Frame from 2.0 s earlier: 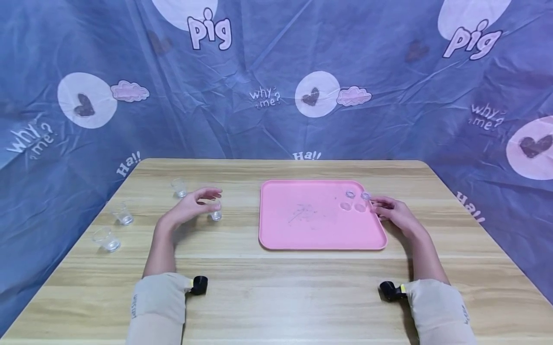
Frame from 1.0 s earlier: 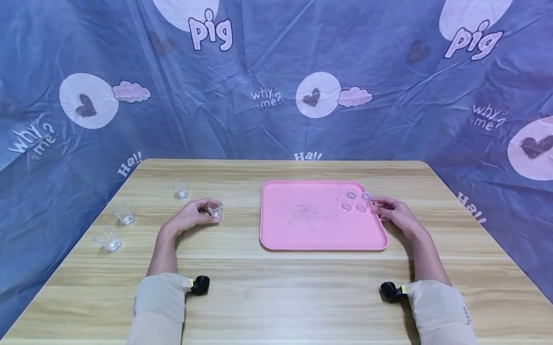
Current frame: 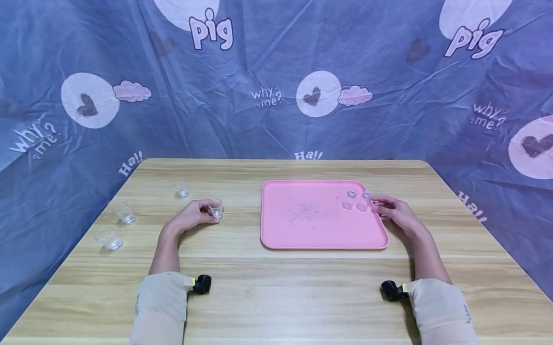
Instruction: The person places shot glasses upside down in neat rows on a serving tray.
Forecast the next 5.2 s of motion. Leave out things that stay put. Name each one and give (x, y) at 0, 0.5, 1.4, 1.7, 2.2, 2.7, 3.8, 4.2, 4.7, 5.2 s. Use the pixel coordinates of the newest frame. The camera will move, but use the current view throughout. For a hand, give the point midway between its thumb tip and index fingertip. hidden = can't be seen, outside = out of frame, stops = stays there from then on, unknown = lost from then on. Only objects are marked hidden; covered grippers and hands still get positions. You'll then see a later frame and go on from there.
clear shot glass: (217, 210) (218, 209) (236, 204) (243, 203) (253, 201) (270, 193) (306, 186) (315, 188) (322, 195) (327, 201)
left hand: (223, 215) (224, 215) (241, 210) (249, 210) (259, 208) (274, 200) (311, 194) (322, 193) (331, 200) (329, 199)

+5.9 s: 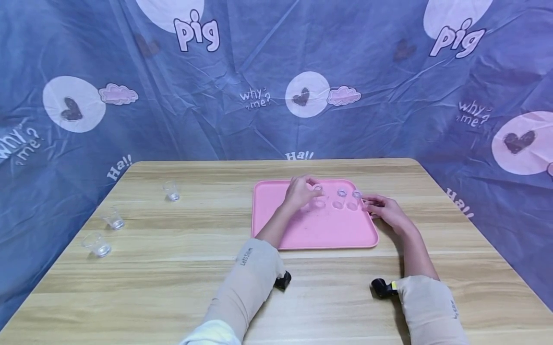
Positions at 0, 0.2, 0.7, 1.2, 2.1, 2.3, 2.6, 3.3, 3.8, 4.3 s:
left hand: (327, 189) (332, 189) (337, 193) (337, 194) (310, 178) (294, 175) (266, 170) (191, 171) (167, 177) (170, 189)

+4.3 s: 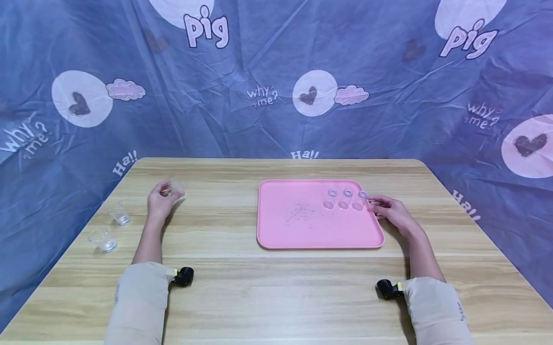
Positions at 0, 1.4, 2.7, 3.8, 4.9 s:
clear shot glass: (177, 190) (177, 188) (193, 178) (232, 169) (268, 171)
left hand: (176, 186) (182, 193) (196, 180) (237, 174) (273, 176)

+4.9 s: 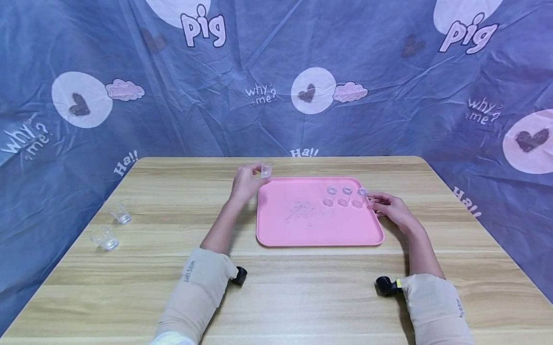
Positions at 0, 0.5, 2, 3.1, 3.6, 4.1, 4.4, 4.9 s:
clear shot glass: (266, 170) (283, 172) (304, 185) (309, 193) (314, 195) stops
left hand: (272, 174) (289, 176) (308, 185) (317, 184) (326, 189) stops

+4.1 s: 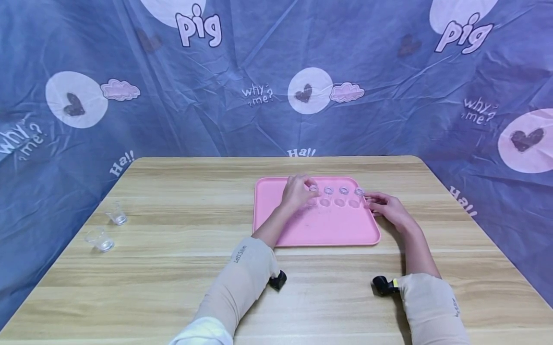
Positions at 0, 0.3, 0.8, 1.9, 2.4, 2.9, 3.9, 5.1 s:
left hand: (324, 190) (325, 191) (325, 189) (259, 176) (213, 178) (158, 184) (102, 221) (106, 243)

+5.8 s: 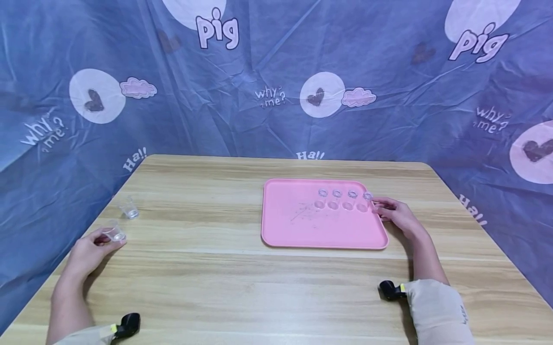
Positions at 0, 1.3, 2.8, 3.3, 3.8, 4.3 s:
clear shot glass: (115, 232) (141, 216) (212, 179) (242, 175) (263, 175) (281, 177)
left hand: (119, 239) (146, 218) (219, 184) (249, 181) (269, 181) (287, 184)

